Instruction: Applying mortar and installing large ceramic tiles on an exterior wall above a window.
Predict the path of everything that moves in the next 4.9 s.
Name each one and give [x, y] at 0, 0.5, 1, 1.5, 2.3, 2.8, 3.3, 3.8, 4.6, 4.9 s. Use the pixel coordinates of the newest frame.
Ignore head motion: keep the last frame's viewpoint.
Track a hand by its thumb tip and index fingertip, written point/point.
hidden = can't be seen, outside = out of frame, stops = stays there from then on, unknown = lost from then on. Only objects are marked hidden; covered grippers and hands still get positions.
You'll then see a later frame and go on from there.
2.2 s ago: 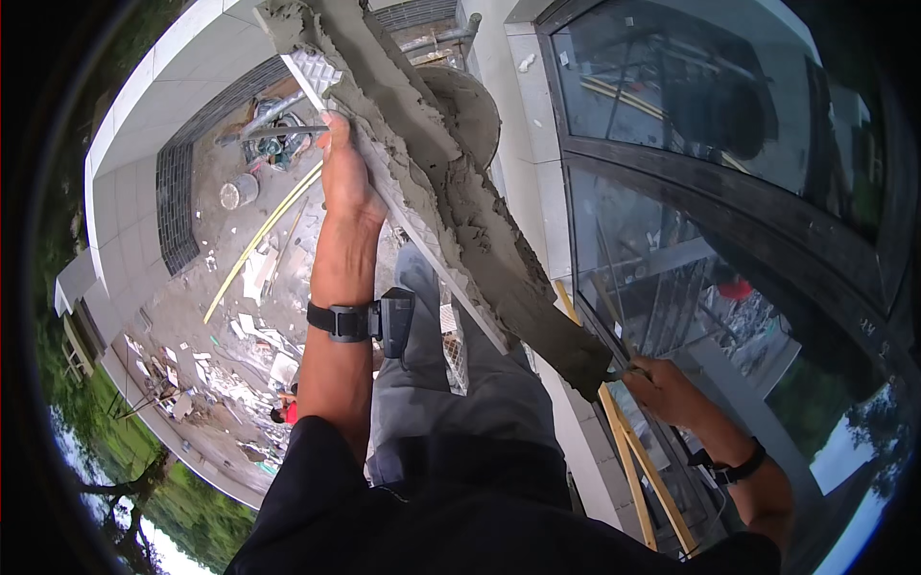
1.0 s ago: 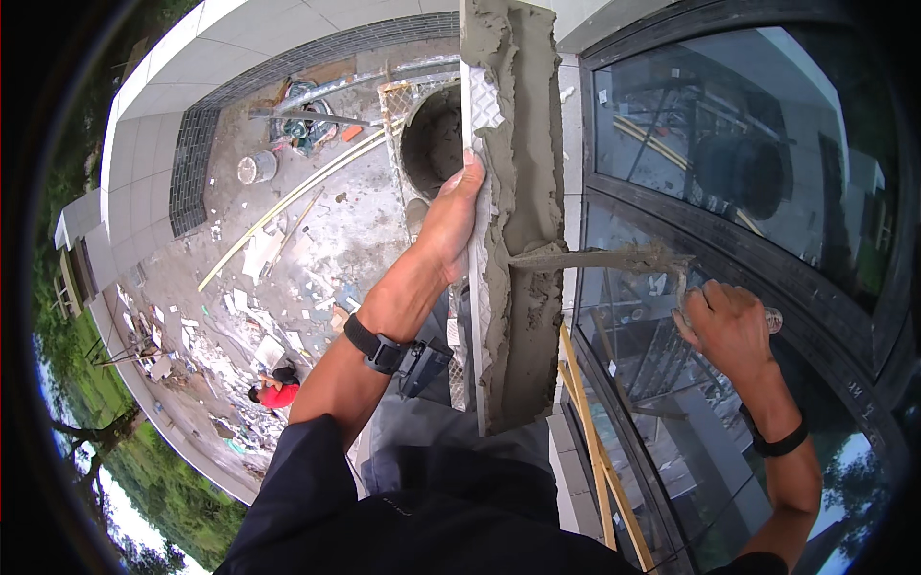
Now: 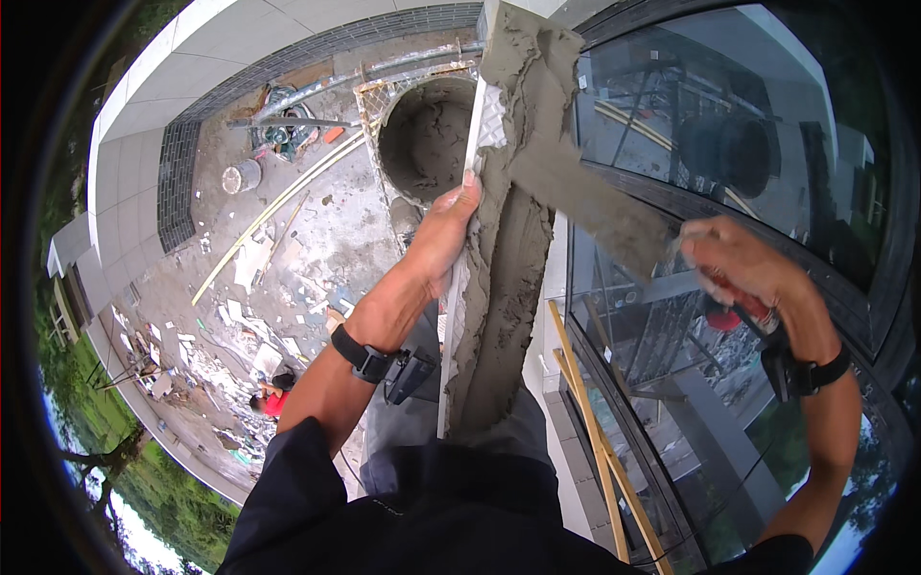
long mortar-coated ceramic tile: [507, 223] [483, 207] [496, 210] [507, 215] [493, 206] [490, 197] [460, 179] [489, 195] [476, 188] [453, 161]
flat metal trowel: [626, 230] [581, 369] [616, 173] [640, 96] [570, 256] [567, 257] [607, 359] [630, 211] [567, 369] [559, 354]
left hand: [473, 172]/[501, 191] [434, 146]/[473, 156] [442, 166]/[484, 178] [455, 174]/[492, 186] [441, 154]/[482, 163] [442, 135]/[486, 141] [390, 96]/[432, 93] [449, 132]/[483, 142] [422, 93]/[453, 97] [373, 74]/[412, 68]
right hand: [686, 241]/[693, 266] [636, 407]/[649, 392] [650, 231]/[659, 235] [662, 136]/[658, 155] [611, 306]/[620, 306] [619, 301]/[616, 321] [638, 395]/[645, 402] [679, 253]/[693, 253] [616, 384]/[627, 402] [584, 400]/[589, 404]

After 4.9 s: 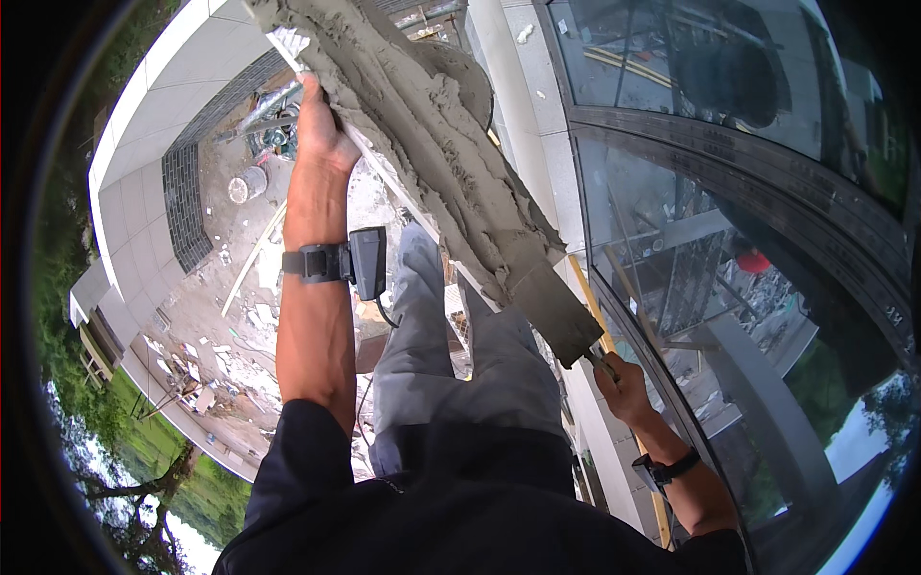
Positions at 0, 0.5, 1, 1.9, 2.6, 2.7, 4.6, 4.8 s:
long mortar-coated ceramic tile: [410, 137] [390, 128] [391, 138] [428, 160] [340, 204] [330, 208] hidden hidden
flat metal trowel: [566, 323] [588, 297] [615, 273] [566, 162] [469, 145] [456, 154] hidden hidden
left hand: [307, 73]/[349, 56] [278, 95]/[314, 72] [279, 102]/[318, 77] [348, 128]/[406, 116] [253, 203]/[289, 172] [249, 204]/[283, 175] unknown
right hand: [598, 372]/[604, 376] [598, 349]/[603, 354] [634, 328]/[636, 343] [622, 203]/[634, 210] [504, 189]/[489, 168] [497, 193]/[481, 172] outside outside

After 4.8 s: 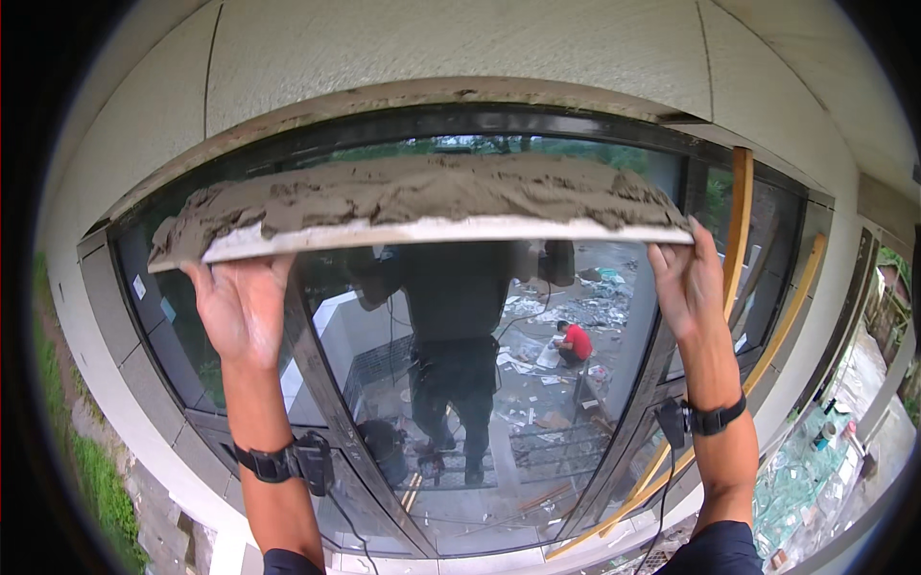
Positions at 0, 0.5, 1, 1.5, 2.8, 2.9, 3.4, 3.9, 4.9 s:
long mortar-coated ceramic tile: [424, 206] [478, 101] [481, 94] [488, 87] [444, 90] [438, 91] [457, 85] [452, 82] [444, 88]
left hand: [182, 259]/[222, 198] [252, 142]/[298, 113] [267, 118]/[306, 108] [264, 114]/[303, 104] [272, 108]/[317, 117] [260, 123]/[303, 123] [381, 84]/[417, 32] [385, 73]/[415, 33] [354, 104]/[382, 38]
right hand: [696, 219]/[669, 210] [705, 138]/[672, 127] [708, 122]/[663, 119] [598, 108]/[647, 113] [484, 90]/[608, 105] [489, 89]/[607, 104] [507, 88]/[620, 102] [511, 84]/[614, 99] [474, 87]/[593, 100]

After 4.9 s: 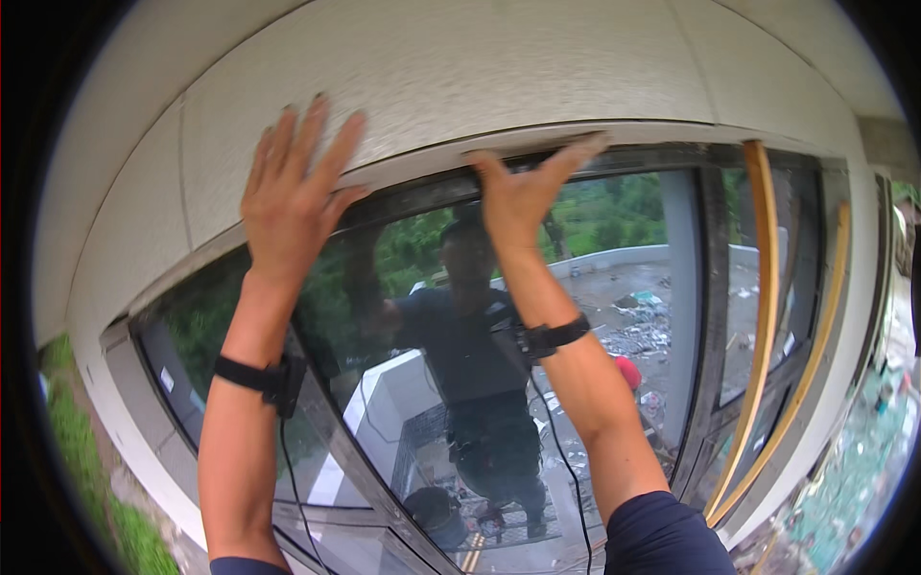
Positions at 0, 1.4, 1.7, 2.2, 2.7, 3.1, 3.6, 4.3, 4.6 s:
long mortar-coated ceramic tile: [439, 158] [489, 143] [491, 144] [494, 142] [446, 153] [431, 161] [442, 149] [443, 144] [449, 139]
right hand: [473, 151]/[601, 140] [505, 147]/[627, 129] [502, 149]/[622, 128] unknown

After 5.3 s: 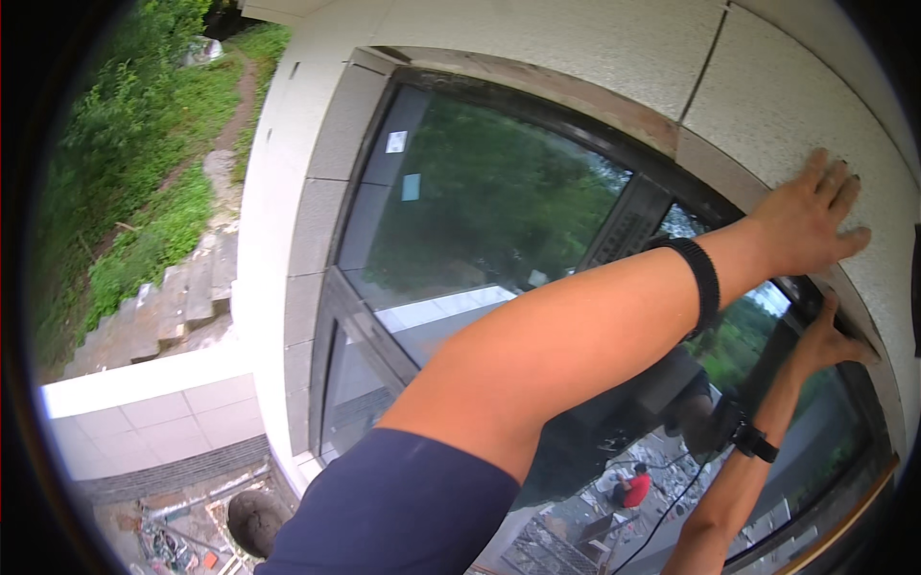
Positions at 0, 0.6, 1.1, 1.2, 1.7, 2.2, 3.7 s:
long mortar-coated ceramic tile: [827, 273] [832, 278] [829, 281] [833, 283] [833, 276] [815, 267] [847, 305]
left hand: [843, 253]/[863, 233] [853, 268]/[870, 259] [846, 250]/[871, 245] [850, 255]/[873, 249] [846, 252]/[869, 243] [808, 247]/[864, 237] [822, 265]/[881, 265]
right hand: [832, 290]/[872, 338] [831, 288]/[861, 321] [784, 332]/[787, 360] [802, 285]/[807, 312] [811, 270]/[813, 298] [807, 297]/[805, 312] [845, 333]/[838, 350]

